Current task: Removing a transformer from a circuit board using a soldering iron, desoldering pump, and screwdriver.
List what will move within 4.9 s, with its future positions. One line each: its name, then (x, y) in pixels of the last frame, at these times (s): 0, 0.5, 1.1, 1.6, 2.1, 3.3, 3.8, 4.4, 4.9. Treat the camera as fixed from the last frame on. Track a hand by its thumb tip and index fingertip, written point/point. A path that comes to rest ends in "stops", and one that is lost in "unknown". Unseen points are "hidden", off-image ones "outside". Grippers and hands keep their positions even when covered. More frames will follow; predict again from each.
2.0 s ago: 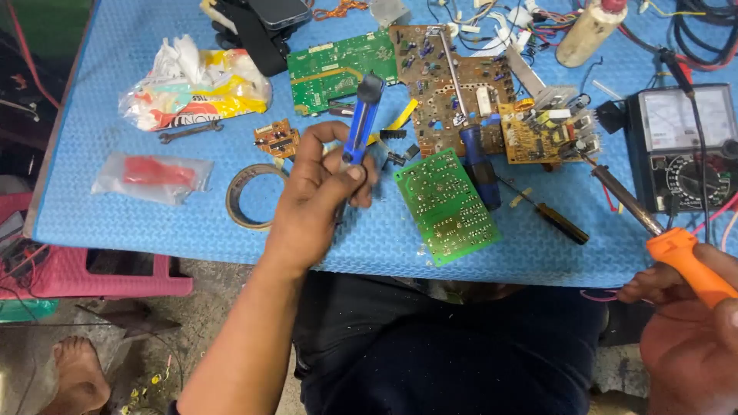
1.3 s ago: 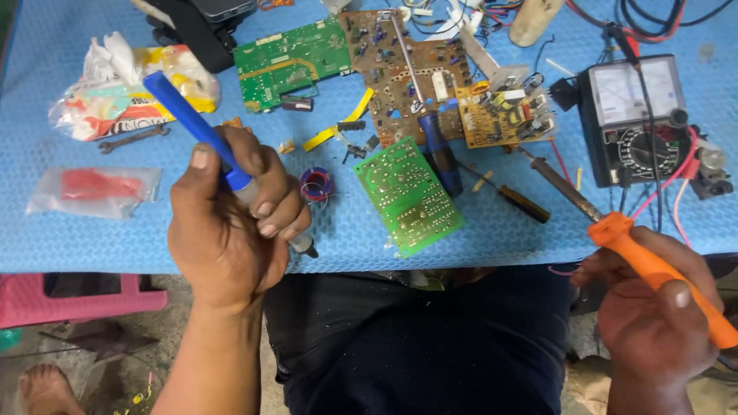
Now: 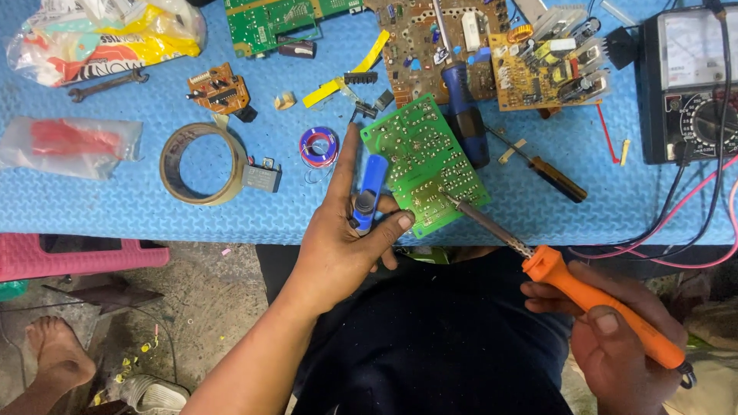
orange soldering iron: (545, 265) (545, 267) (584, 251) (589, 241) (584, 251) (548, 265) (537, 277) (554, 264) (559, 258)
blue desoldering pump: (366, 207) (367, 205) hidden hidden (197, 275) (362, 193) stops
left hand: (406, 218)/(349, 128) (408, 218)/(354, 127) (249, 265)/(228, 201) (70, 305)/(67, 274) (156, 286)/(181, 282) (424, 242)/(366, 129) (425, 239)/(370, 131) (421, 241)/(371, 129) (415, 242)/(371, 130)
right hand: (599, 305)/(573, 262) (602, 313)/(577, 267) (646, 300)/(626, 261) (654, 290)/(631, 231) (629, 287)/(619, 248) (591, 302)/(577, 262) (572, 328)/(568, 280) (601, 301)/(584, 262) (607, 293)/(591, 254)

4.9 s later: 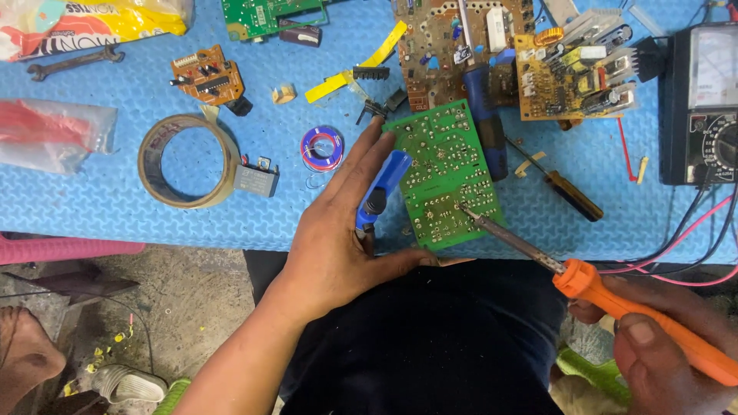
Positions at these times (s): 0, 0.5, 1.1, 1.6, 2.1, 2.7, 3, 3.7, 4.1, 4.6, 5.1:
orange soldering iron: (578, 279) (582, 264) (576, 267) (577, 263) (578, 262) (575, 272) (571, 274) stops
left hand: (431, 261)/(390, 135) (423, 256)/(394, 143) (419, 250)/(398, 169) stops
right hand: (631, 322)/(612, 277) (638, 298)/(620, 260) (625, 297)/(610, 257) (629, 291)/(612, 253) (630, 296)/(614, 257) (622, 307)/(620, 269) (618, 309)/(616, 276) (618, 308)/(613, 273) (621, 304)/(615, 269) (625, 305)/(617, 268) (622, 307)/(607, 275)

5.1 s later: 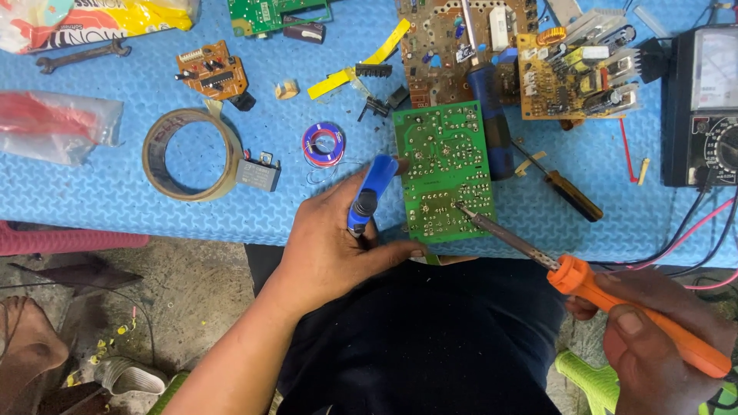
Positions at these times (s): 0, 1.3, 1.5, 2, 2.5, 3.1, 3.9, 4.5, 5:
orange soldering iron: (570, 274) (628, 277) (617, 270) (590, 273) (556, 279) (543, 277) (545, 284) stops
blue desoldering pump: (366, 204) (363, 109) (326, 153) (341, 242) (345, 250) stops
small green circuit board: (444, 172) (440, 177) (422, 185) (416, 220) stops
left hand: (419, 248)/(399, 165) (398, 142)/(389, 130) (372, 173)/(353, 168) (392, 288)/(367, 174) (400, 289)/(366, 185) stops
right hand: (621, 306)/(607, 275) (694, 334)/(669, 283) (683, 328)/(657, 273) (663, 325)/(634, 272) (621, 323)/(592, 277) (604, 322)/(580, 276) (600, 336)/(583, 287) (593, 338)/(580, 287) (589, 331)/(578, 286)

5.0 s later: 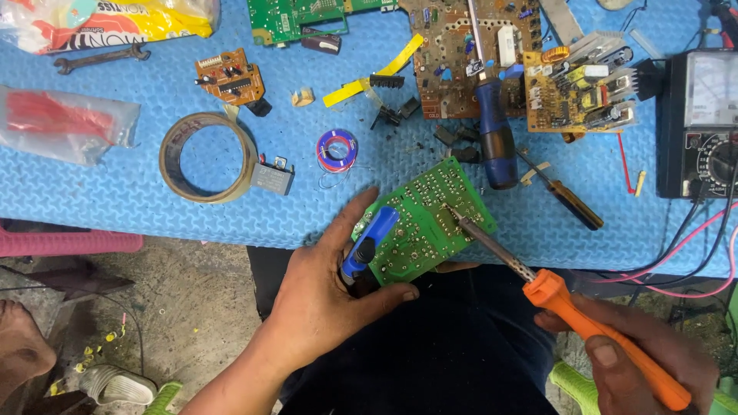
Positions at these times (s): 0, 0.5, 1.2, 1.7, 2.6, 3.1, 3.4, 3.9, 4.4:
orange soldering iron: (547, 289) (557, 278) (559, 273) (560, 273) (562, 275) (569, 267) stops
blue desoldering pump: (364, 250) (360, 239) (355, 233) (349, 225) (347, 219) (348, 217) (344, 217) (330, 216) (338, 217)
left hand: (412, 292)/(376, 187) (400, 285)/(372, 177) (396, 279)/(374, 177) (390, 268)/(366, 169) (387, 260)/(357, 154) (386, 260)/(356, 154) (386, 260)/(353, 154) (379, 255)/(343, 157) (384, 260)/(353, 159)
right hand: (594, 333)/(582, 290) (612, 315)/(595, 276) (614, 301)/(597, 268) (610, 305)/(593, 275) (611, 304)/(599, 271) (622, 295)/(607, 264) stops

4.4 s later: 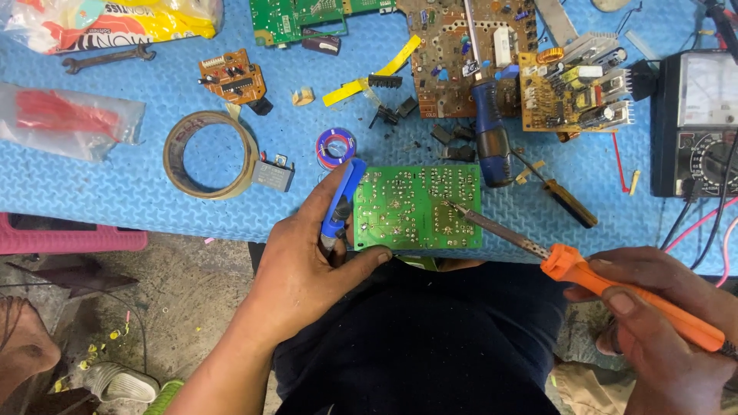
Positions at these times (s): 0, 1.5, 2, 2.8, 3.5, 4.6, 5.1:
blue desoldering pump: (338, 213) (287, 154) (362, 133) (373, 136) (373, 133) (377, 133) (372, 141)
small green circuit board: (417, 207) (446, 212) stops
left hand: (383, 255)/(353, 156) (321, 156)/(320, 112) (400, 135)/(404, 114) (415, 148)/(417, 119) (415, 146)/(420, 114) (412, 143)/(417, 117) (410, 147)/(420, 128)

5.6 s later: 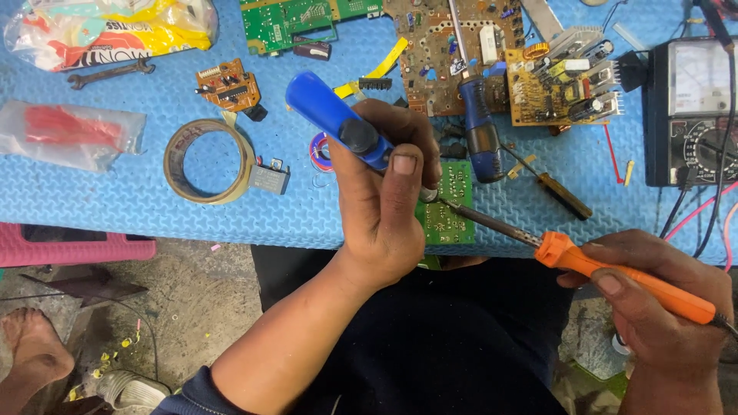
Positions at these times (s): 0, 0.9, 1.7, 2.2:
orange soldering iron: (556, 250) (555, 250) (628, 229) (672, 217)
blue desoldering pump: (367, 143) (396, 171) (272, 119) (363, 213)
small green circuit board: (436, 207) (436, 207) (436, 207) (411, 208)
left hand: (405, 154)/(407, 113) (440, 183)/(431, 154) (343, 134)/(323, 104) (397, 273)/(379, 159)
right hand: (603, 273)/(591, 246) (598, 275)/(591, 245) (691, 266)/(670, 232) outside/(725, 226)

